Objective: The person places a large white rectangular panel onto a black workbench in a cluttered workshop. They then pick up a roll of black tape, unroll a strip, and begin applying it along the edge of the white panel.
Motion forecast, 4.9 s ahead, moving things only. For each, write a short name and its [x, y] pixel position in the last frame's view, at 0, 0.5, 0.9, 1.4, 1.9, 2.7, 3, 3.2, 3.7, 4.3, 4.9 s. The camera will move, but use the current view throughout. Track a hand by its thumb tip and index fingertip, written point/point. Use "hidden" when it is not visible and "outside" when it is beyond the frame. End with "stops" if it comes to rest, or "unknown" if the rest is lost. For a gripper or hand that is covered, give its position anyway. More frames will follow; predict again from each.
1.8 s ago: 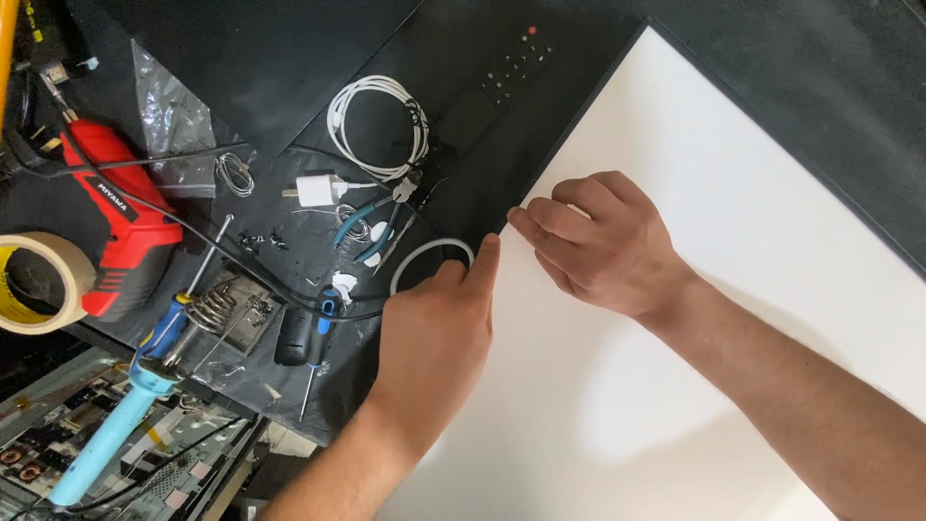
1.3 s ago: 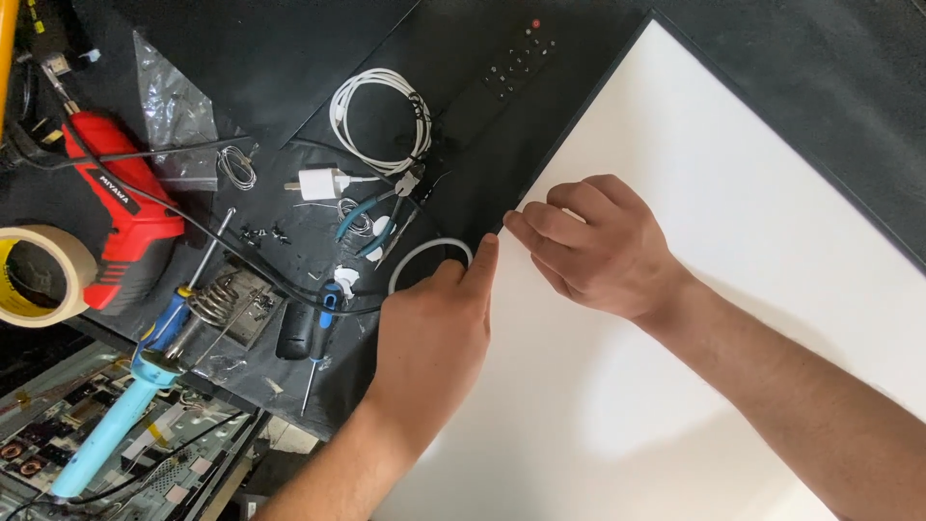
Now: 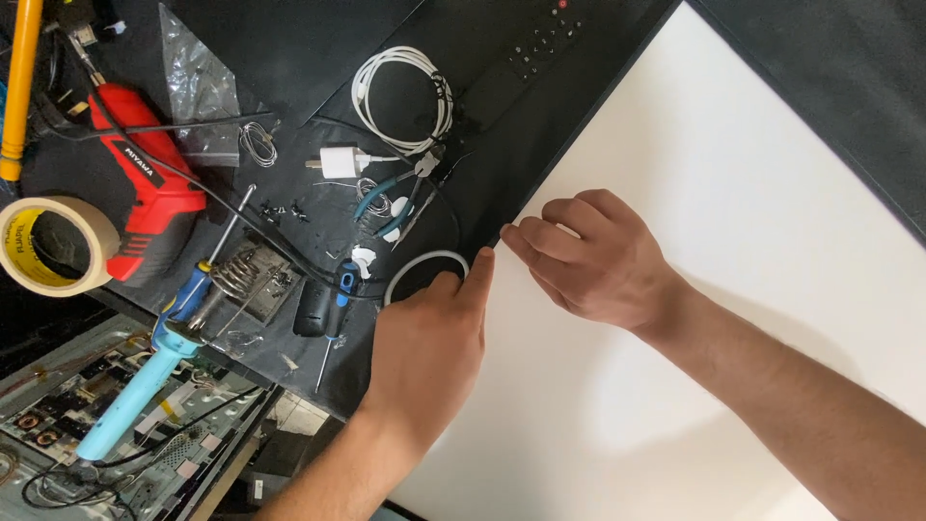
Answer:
roll of black tape with white core: [428, 292] [423, 296] [421, 302] [417, 320] [401, 321] [400, 321] [403, 320] [398, 319] [366, 394] [366, 386] [366, 383]
left hand: [463, 298]/[484, 256] [460, 307]/[482, 259] [455, 307]/[477, 268] [445, 341]/[473, 277] [433, 350]/[460, 284] [432, 351]/[458, 284] [449, 332]/[459, 284] [456, 332]/[453, 292] [407, 396]/[419, 351] [396, 402]/[419, 344] [397, 397]/[418, 345]
right hand: [515, 240]/[531, 246] [506, 253]/[523, 257] [502, 256]/[521, 259] [514, 248]/[497, 252] [514, 250]/[496, 253] [491, 262]/[484, 267] [481, 273]/[474, 279] [473, 276]/[485, 288] [481, 278]/[484, 290] [473, 280]/[496, 299] [480, 278]/[480, 291]

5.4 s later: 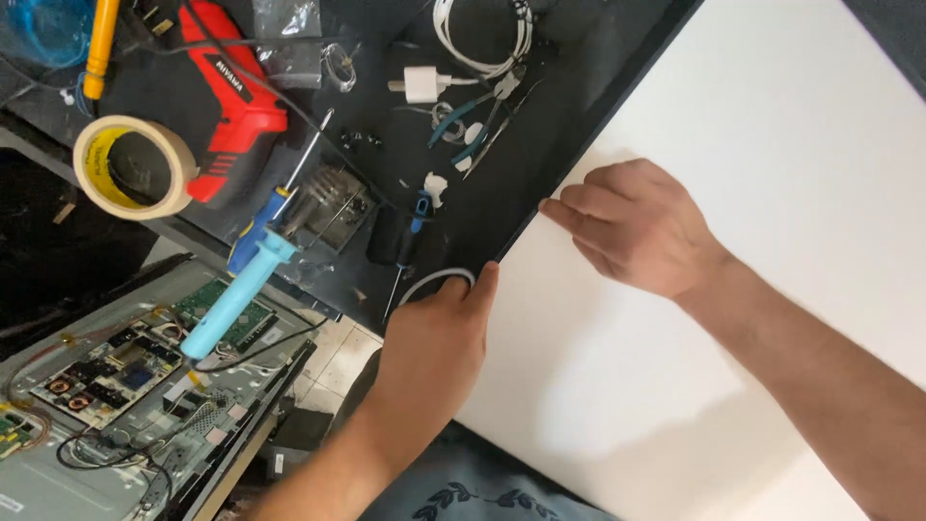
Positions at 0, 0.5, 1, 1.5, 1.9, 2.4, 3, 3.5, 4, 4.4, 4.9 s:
roll of black tape with white core: [437, 304] [438, 302] [441, 301] [429, 326] [402, 365] [399, 362] [399, 361] [399, 361] [381, 398] stops
left hand: [467, 314]/[492, 269] [463, 310]/[491, 266] [465, 303]/[492, 268] [456, 326]/[482, 287] [423, 367]/[455, 328] [425, 363]/[449, 328] [423, 361]/[448, 323] [426, 356]/[448, 322] [404, 397]/[427, 364] [394, 398]/[425, 360] [394, 396]/[425, 359]
right hand: [569, 213]/[546, 204] [552, 215]/[544, 214] [531, 246]/[524, 244] [518, 266]/[512, 264] [516, 267]/[514, 265] [512, 272]/[508, 269] [496, 292]/[497, 287] [478, 318]/[482, 311] [475, 321]/[480, 313] [475, 322]/[477, 316] [462, 336]/[466, 330]

